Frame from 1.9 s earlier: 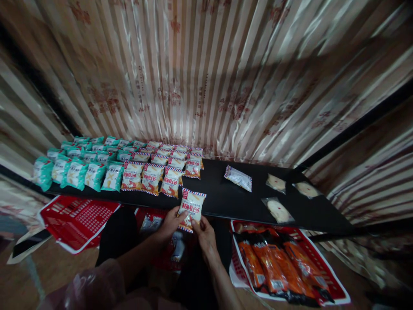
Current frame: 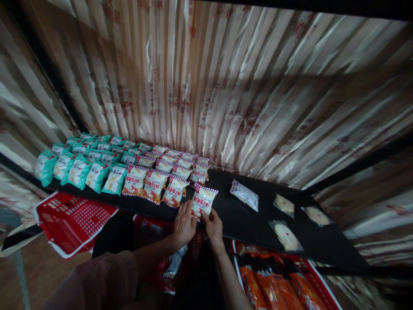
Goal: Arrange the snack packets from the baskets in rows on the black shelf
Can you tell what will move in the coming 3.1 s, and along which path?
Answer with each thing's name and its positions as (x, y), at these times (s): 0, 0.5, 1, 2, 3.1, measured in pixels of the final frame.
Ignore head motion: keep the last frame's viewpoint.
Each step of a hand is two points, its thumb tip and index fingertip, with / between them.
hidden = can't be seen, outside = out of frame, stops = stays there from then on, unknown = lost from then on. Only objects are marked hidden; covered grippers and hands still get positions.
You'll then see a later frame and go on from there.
cream and red snack packet with striped edges: (203, 201) (202, 194) (199, 189) stops
right hand: (203, 211)/(203, 208) (202, 202)/(203, 201) (199, 198)/(199, 197) (198, 195)/(201, 190) (199, 198)/(203, 192)

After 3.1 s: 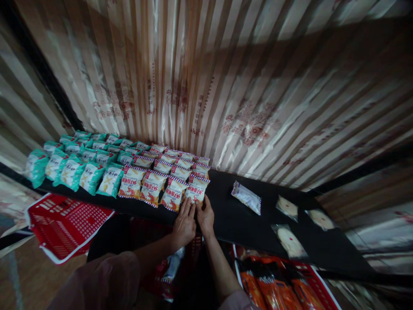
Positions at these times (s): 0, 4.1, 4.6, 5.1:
right hand: (198, 201)/(203, 194) (168, 248)/(170, 251) (164, 254)/(166, 254) (161, 258)/(164, 253)

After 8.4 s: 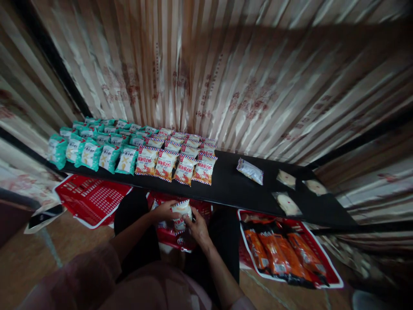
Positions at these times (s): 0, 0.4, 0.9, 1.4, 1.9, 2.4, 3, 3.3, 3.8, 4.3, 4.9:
cream and red snack packet with striped edges: (181, 214) (187, 210) (193, 209) (199, 205) (209, 201) (213, 195) (212, 184) (212, 180) (211, 176) stops
left hand: (181, 217)/(182, 207) (184, 208)/(184, 202) (192, 201)/(191, 200) (197, 197)/(194, 199) (206, 203)/(202, 197) (206, 204)/(204, 196) (200, 197)/(200, 188) (198, 197)/(202, 185) (197, 197)/(203, 186) (194, 194)/(202, 185) (201, 191)/(208, 186)
right hand: (184, 215)/(185, 208) (191, 210)/(191, 205) (198, 207)/(198, 204) (206, 209)/(202, 202) (213, 206)/(210, 201) (215, 201)/(213, 196) (213, 192)/(215, 187) (213, 187)/(214, 183) (211, 182)/(213, 178) (210, 180)/(212, 177) (212, 180)/(217, 175)

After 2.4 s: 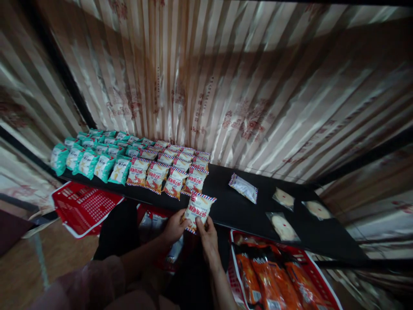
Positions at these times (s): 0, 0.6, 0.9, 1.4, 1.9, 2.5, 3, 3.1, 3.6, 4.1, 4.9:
cream and red snack packet with striped edges: (198, 211) (199, 200) (199, 195) (199, 190) stops
left hand: (191, 221)/(191, 211) (185, 212)/(187, 202) (183, 213)/(189, 200) (182, 212)/(190, 201) (180, 209)/(189, 200) (187, 206)/(195, 201) (191, 210)/(199, 204) stops
right hand: (198, 218)/(199, 212) (198, 208)/(202, 203) (198, 203)/(202, 198) (197, 197)/(202, 193) (196, 195)/(200, 192) (199, 196)/(206, 190) (215, 179)/(214, 179) (215, 174)/(213, 174) (206, 164)/(206, 166) (207, 160)/(208, 164) (204, 171)/(205, 175)

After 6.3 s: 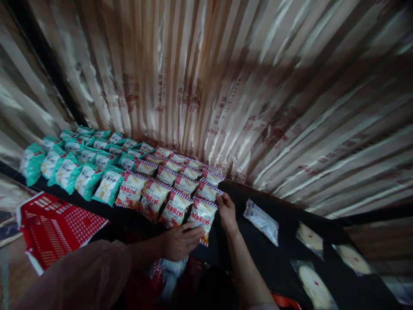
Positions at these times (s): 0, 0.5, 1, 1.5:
right hand: (218, 194)/(218, 198) (219, 215)/(213, 213) (204, 220)/(205, 217) (214, 229)/(215, 223)

